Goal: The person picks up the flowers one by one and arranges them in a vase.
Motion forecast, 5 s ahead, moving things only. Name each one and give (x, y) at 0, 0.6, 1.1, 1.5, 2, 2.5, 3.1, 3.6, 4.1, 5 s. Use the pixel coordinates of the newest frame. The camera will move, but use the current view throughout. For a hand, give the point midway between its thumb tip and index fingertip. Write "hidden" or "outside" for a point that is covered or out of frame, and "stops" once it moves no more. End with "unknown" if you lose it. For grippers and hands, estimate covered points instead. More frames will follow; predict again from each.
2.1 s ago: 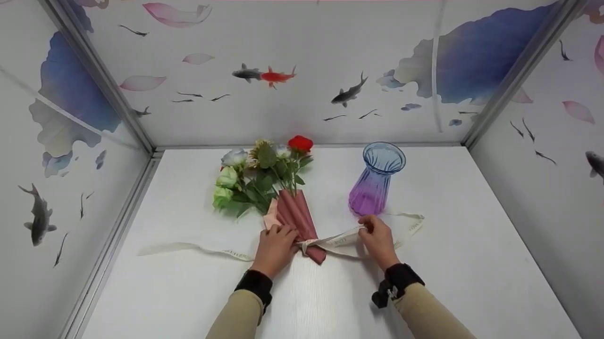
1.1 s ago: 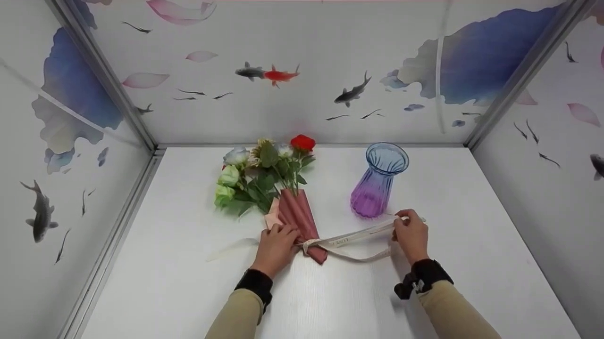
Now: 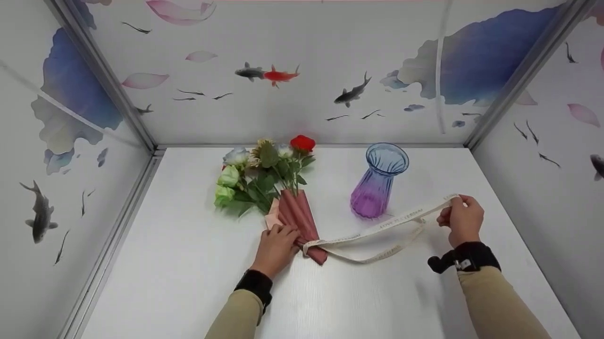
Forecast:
cream ribbon: (382, 229) (386, 233) (388, 237) (388, 237) (388, 237) (384, 239) (381, 242) (383, 241) (383, 243) (392, 240)
right hand: (455, 198) (464, 188) (445, 188) (407, 200) (356, 234) (344, 258) (339, 285) (347, 294) (339, 271) (318, 241)

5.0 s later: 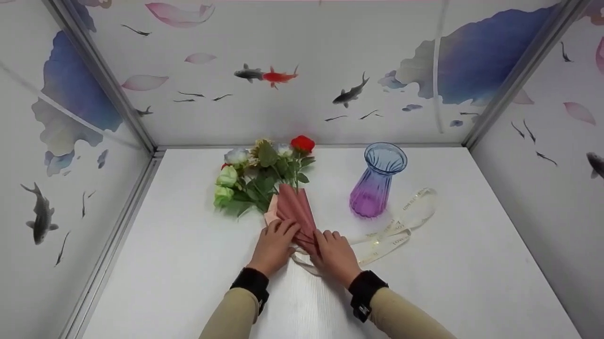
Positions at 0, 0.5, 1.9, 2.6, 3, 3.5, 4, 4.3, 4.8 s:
pink wrapping paper: (297, 218) (301, 211) (316, 210) (311, 216) (310, 217) (312, 218) (312, 222) (311, 223) (305, 218)
left hand: (302, 236) (298, 227) (298, 220) (289, 242) (287, 248) (285, 241) (284, 262) (279, 262) (262, 254)
right hand: (317, 240) (326, 236) (338, 212) (327, 209) (332, 199) (342, 194) (354, 204) (359, 207) (356, 212)

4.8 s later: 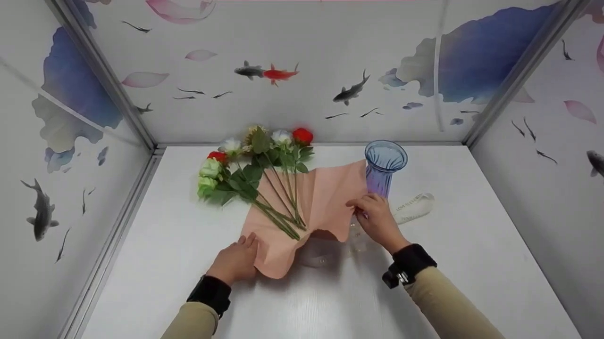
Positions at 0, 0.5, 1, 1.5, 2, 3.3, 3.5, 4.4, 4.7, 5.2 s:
pink wrapping paper: (305, 216) (299, 213) (301, 221) (300, 224) (299, 228) stops
left hand: (262, 251) (260, 249) (259, 252) (262, 260) (269, 253) (270, 262) (270, 263) (270, 263) (270, 256) (286, 227)
right hand: (356, 209) (342, 226) (353, 237) (357, 261) (350, 257) (364, 237) (382, 215) (384, 179) stops

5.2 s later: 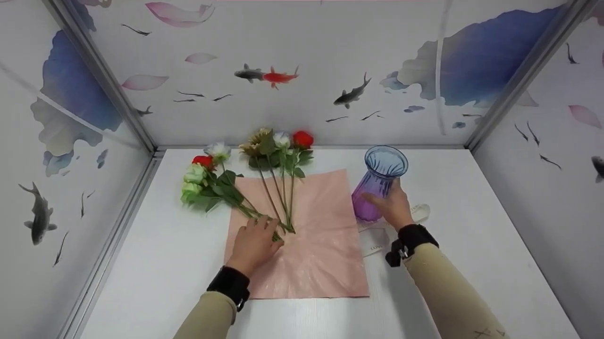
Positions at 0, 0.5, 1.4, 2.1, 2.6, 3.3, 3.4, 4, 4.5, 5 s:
pink wrapping paper: (296, 235) (296, 235) (296, 235) (290, 241) (289, 251) (287, 257) (287, 257) (288, 255) (289, 249) (290, 246)
long-stemmed red rose: (294, 171) (294, 171) (294, 172) (292, 173) (290, 181) (292, 185) (292, 185) (290, 183) stops
left hand: (285, 231) (306, 222) (300, 226) (291, 233) (283, 242) (286, 234) (290, 227) (305, 231) (304, 226) (301, 223)

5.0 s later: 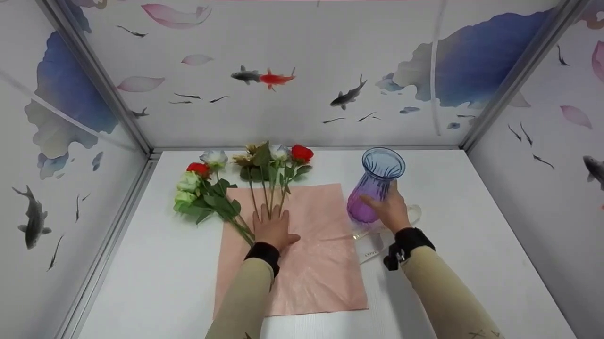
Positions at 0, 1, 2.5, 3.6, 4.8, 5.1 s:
long-stemmed red rose: (287, 182) (301, 195) (287, 172) (289, 137) (309, 126) (319, 125)
left hand: (298, 224) (307, 216) (308, 189) (318, 155) (342, 145) (349, 147)

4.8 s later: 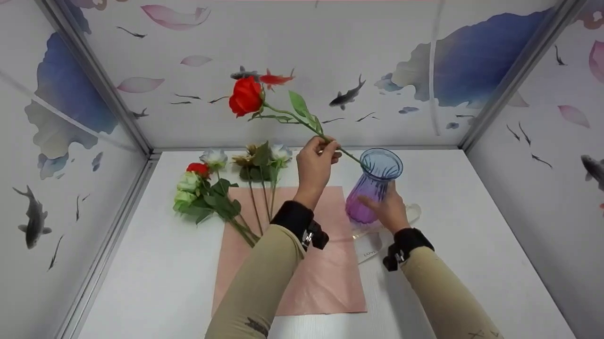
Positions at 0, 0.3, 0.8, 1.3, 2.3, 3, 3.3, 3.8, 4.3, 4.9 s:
long-stemmed red rose: (308, 126) (317, 124) (333, 128) (340, 135) (338, 133) (352, 140) (356, 145) (361, 146) stops
left hand: (341, 145) (348, 147) (359, 153) (362, 156) (343, 134) (358, 145) (363, 150) (370, 154) (360, 164) (314, 174)

